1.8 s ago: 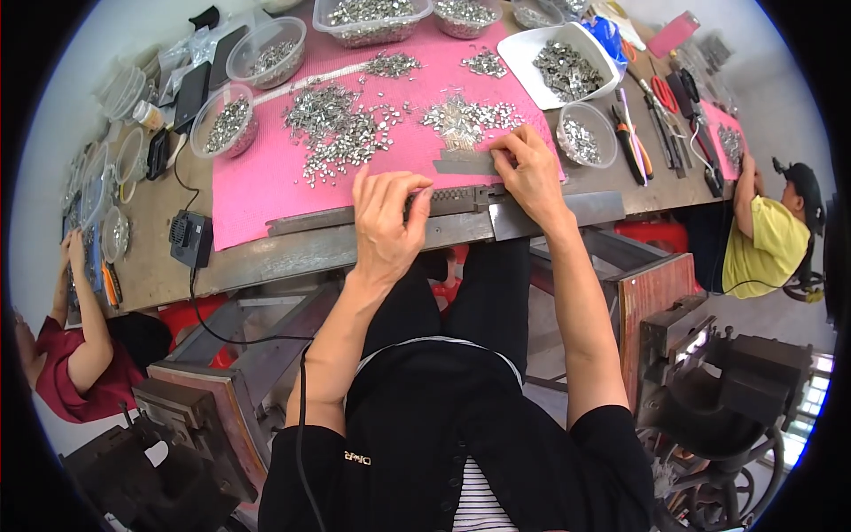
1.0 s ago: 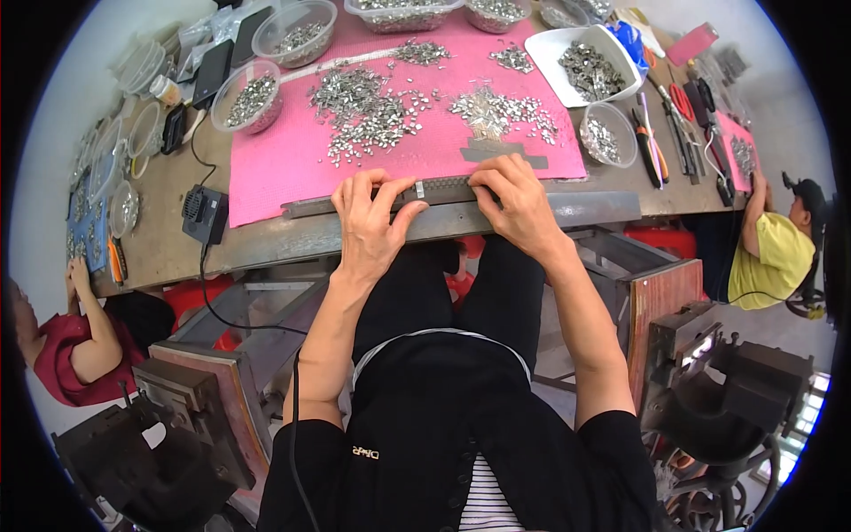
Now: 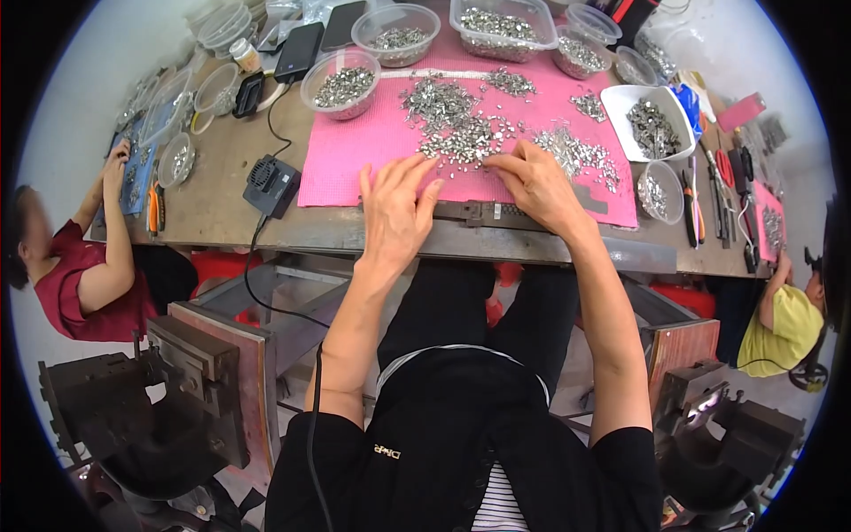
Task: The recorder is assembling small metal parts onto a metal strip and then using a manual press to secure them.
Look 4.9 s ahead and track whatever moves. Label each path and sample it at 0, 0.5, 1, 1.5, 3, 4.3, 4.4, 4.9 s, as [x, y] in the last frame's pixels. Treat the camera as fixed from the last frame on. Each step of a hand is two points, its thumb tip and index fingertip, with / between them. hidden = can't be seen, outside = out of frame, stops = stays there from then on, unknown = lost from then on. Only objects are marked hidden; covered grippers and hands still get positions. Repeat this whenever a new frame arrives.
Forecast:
left hand: [442, 185]/[432, 163] [448, 178]/[446, 172] [471, 188]/[469, 183] [497, 214]/[499, 206] [460, 172]/[459, 164] [507, 211]/[508, 205] [506, 212]/[508, 206] [497, 173]/[498, 166]
right hand: [498, 169]/[487, 158] [511, 170]/[504, 164] [500, 164]/[503, 161] [517, 216]/[519, 208] [488, 157]/[486, 153] [495, 159]/[497, 156] [511, 165]/[513, 163] [525, 175]/[523, 168]

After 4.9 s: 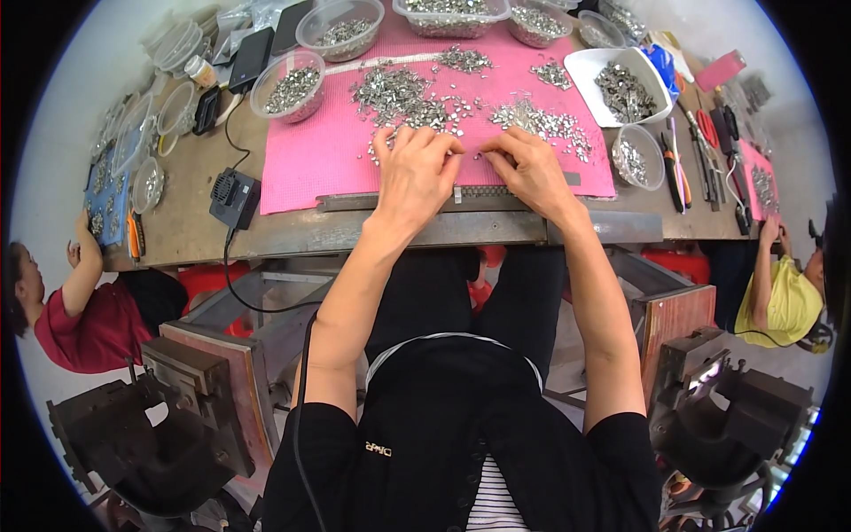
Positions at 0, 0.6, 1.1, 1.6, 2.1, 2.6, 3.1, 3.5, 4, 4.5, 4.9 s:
left hand: [457, 155]/[457, 148] [470, 161]/[467, 154] [472, 178]/[472, 173] [473, 194]/[475, 182] [440, 180]/[438, 172] [428, 162]/[420, 159] [416, 164]/[413, 159] stops
right hand: [488, 154]/[486, 146] [494, 157]/[492, 147] [487, 159]/[488, 153] [491, 164]/[496, 160] [497, 199]/[498, 191] [444, 156]/[435, 149] [457, 146]/[453, 142] [446, 149]/[442, 146] [449, 149]/[448, 145] [473, 147]/[473, 145] [437, 148]/[438, 146]

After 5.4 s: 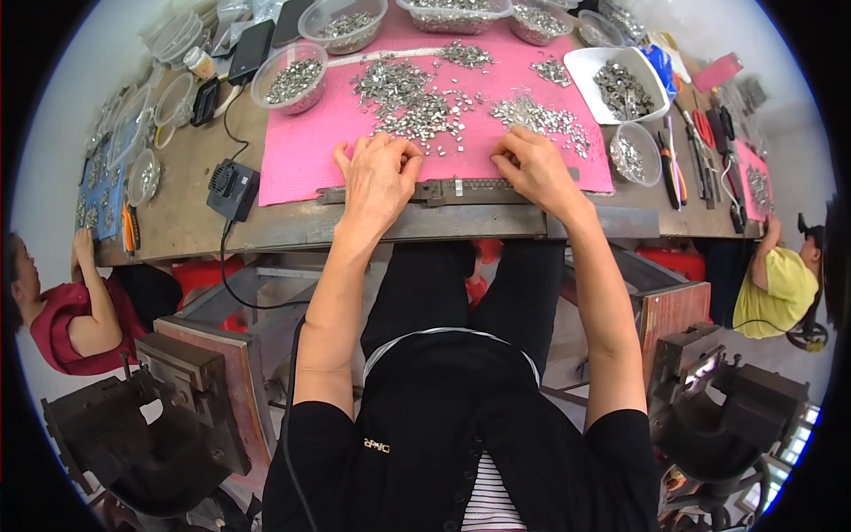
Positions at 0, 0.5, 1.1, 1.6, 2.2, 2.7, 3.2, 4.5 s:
small silver metal part: hidden hidden hidden hidden hidden [622, 148] [558, 168] [561, 174]
left hand: [415, 160]/[414, 159] [485, 184]/[485, 180] [488, 191]/[489, 185] [485, 183]/[489, 175] [502, 185]/[493, 164] [498, 183]/[489, 167] [492, 186]/[486, 174] [486, 182]/[488, 174]
right hand: [497, 155]/[501, 151] [495, 157]/[496, 154] [497, 161]/[490, 156] [506, 185]/[511, 178] [618, 146]/[618, 139] [623, 150]/[626, 147] [562, 173]/[565, 168] [566, 175]/[565, 170]

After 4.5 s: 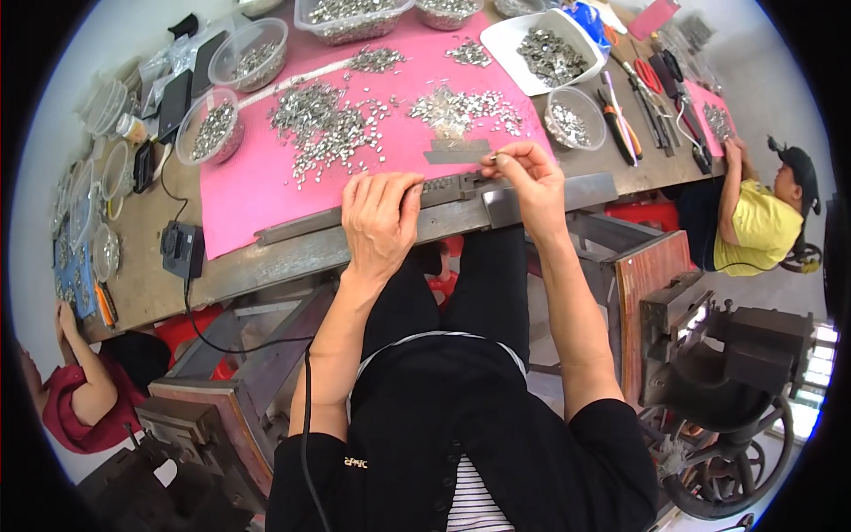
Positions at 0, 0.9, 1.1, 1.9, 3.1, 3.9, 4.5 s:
small silver metal part: [493, 158] [456, 179] hidden hidden hidden hidden hidden
left hand: [416, 187]/[415, 177] [394, 200]/[386, 172] [376, 200]/[359, 167] [372, 179]/[368, 175] [379, 169]/[372, 162] [383, 184]/[375, 179] [378, 185]/[374, 177]
right hand: [498, 158]/[496, 153] [466, 185]/[461, 176] [465, 175]/[457, 163] [423, 166]/[415, 157] [402, 164]/[403, 156] [401, 167]/[406, 161] [405, 170]/[409, 163]

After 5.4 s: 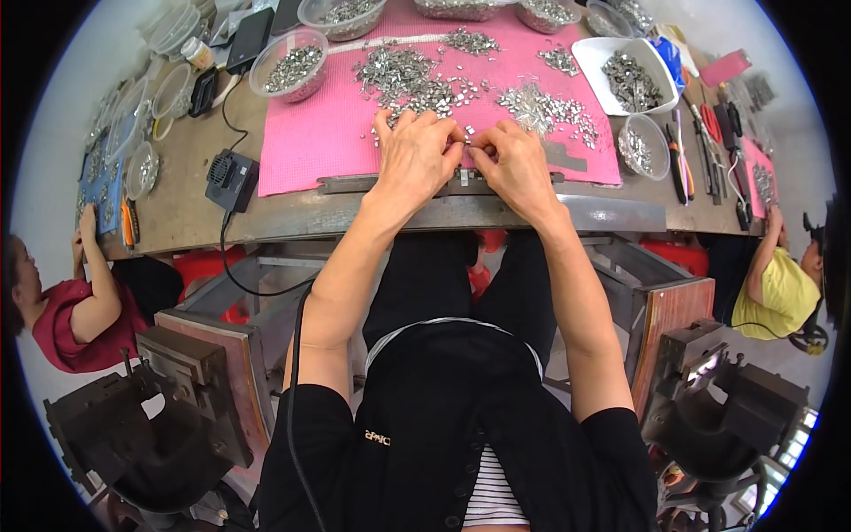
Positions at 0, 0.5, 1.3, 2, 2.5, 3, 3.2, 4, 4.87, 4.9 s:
small silver metal part: [467, 145] [479, 173] hidden hidden hidden hidden hidden hidden hidden hidden
left hand: [457, 144]/[454, 137] [459, 143]/[454, 140] [479, 177]/[478, 169] [463, 135]/[450, 131] [456, 130]/[444, 127] [451, 133]/[449, 125] [451, 132]/[446, 124] [484, 176]/[485, 167] [441, 157]/[437, 151] [443, 158]/[438, 152]
right hand: [475, 150]/[480, 145] [488, 174]/[491, 165] [496, 142]/[498, 140] [500, 166]/[503, 162] [474, 129]/[476, 123] [468, 127]/[467, 118] [466, 128]/[467, 121] [510, 169]/[509, 165] [474, 140]/[483, 135] [480, 140]/[488, 136]

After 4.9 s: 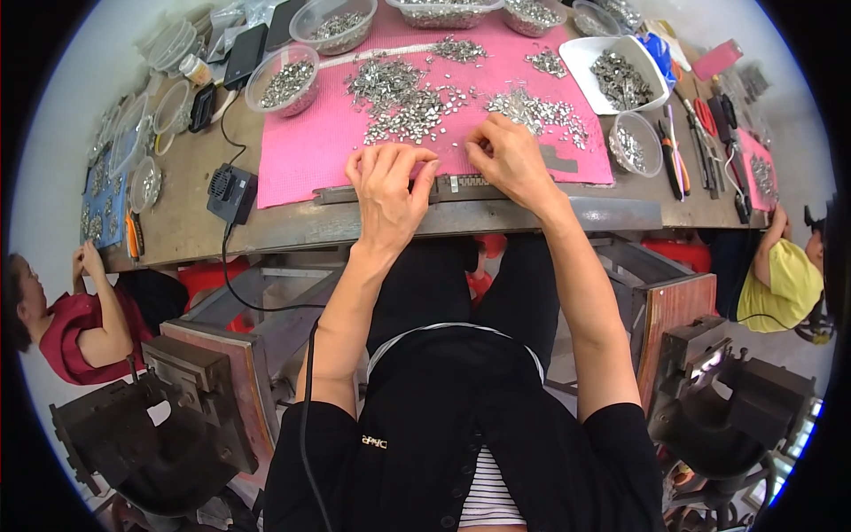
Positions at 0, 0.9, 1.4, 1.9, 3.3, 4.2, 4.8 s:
left hand: [433, 166]/[428, 160] [439, 173]/[446, 175] [435, 123]/[440, 117] [448, 110]/[442, 104] [478, 153]/[472, 147] [507, 185]/[503, 172] [388, 177]/[378, 158]
right hand: [470, 147]/[478, 142] [500, 148]/[498, 142] [458, 112]/[464, 105] [471, 112]/[477, 108] [480, 111]/[491, 106] [519, 175]/[521, 174] [525, 175]/[528, 168]

